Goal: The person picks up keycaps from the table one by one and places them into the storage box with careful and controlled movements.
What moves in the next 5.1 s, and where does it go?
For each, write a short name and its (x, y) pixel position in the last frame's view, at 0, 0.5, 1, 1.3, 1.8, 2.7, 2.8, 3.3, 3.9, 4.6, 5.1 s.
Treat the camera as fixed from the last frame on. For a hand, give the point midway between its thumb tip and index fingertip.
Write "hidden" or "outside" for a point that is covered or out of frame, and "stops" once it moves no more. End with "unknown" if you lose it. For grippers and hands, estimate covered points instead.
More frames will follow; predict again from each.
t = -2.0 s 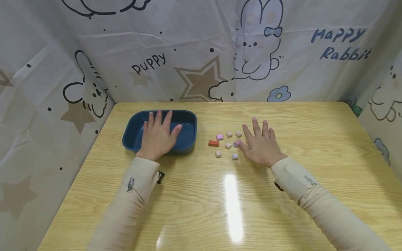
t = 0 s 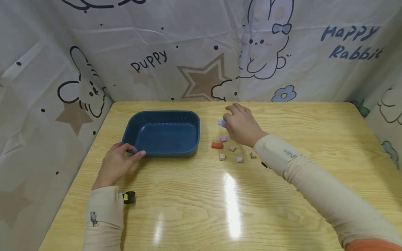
blue keycap: (222, 123) (181, 128) (173, 139) stops
red keycap: (217, 145) (217, 145) (217, 145) (217, 145) (215, 146) (201, 131) (196, 131) (180, 141) (179, 149) stops
right hand: (219, 124) (180, 128) (194, 120) (213, 131) (211, 145) (198, 133) (195, 132) (181, 128) (224, 130) (217, 138) (217, 138)

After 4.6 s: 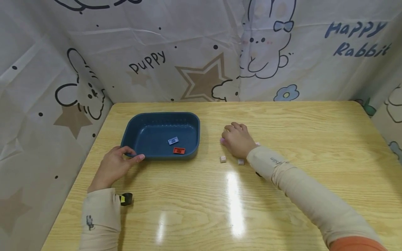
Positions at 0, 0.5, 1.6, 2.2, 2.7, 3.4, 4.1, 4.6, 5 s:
pink keycap: (222, 140) (222, 141) (218, 130) (196, 129) (187, 131) (180, 136) (190, 142) stops
right hand: (217, 139) (217, 140) (214, 130) (193, 128) (184, 129) (178, 133) (186, 134) (204, 130) (216, 134)

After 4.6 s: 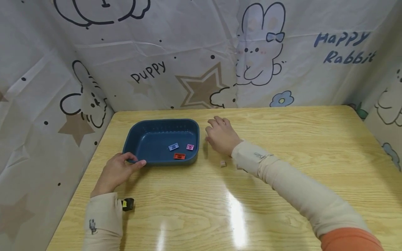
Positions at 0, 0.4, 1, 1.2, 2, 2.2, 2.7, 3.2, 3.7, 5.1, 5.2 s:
beige keycap: hidden hidden hidden (231, 153) (217, 141) (206, 138) (186, 139) (179, 150) stops
right hand: (203, 135) (215, 139) (224, 148) (225, 149) (213, 141) (203, 137) (184, 137) (189, 133) (211, 133) (226, 141) (225, 140)

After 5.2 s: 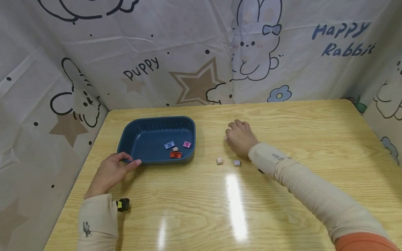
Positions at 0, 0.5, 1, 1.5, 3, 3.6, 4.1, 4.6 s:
beige keycap: (227, 137) (214, 134) (199, 135) (183, 137) (187, 152) stops
right hand: (222, 137) (211, 135) (196, 133) (182, 136) (208, 138) (214, 157) (214, 159) (211, 153)

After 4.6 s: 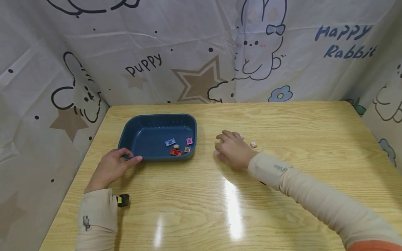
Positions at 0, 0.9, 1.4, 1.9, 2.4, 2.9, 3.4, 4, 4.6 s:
beige keycap: (216, 153) (189, 137) (181, 137) (174, 137) (181, 147) stops
right hand: (212, 151) (187, 137) (178, 137) (171, 137) (177, 133) (209, 129) (229, 128) (234, 139) (234, 139)

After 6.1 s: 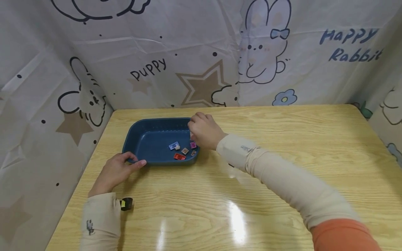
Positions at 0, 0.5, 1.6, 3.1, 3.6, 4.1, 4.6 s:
beige keycap: (192, 135) (183, 137) stops
pale lavender keycap: (242, 165) (242, 165) (242, 165) (243, 164) (238, 156) (216, 141) (187, 138)
right hand: (188, 133) (179, 135) (216, 137) (236, 164) (232, 157) (212, 141) (184, 138)

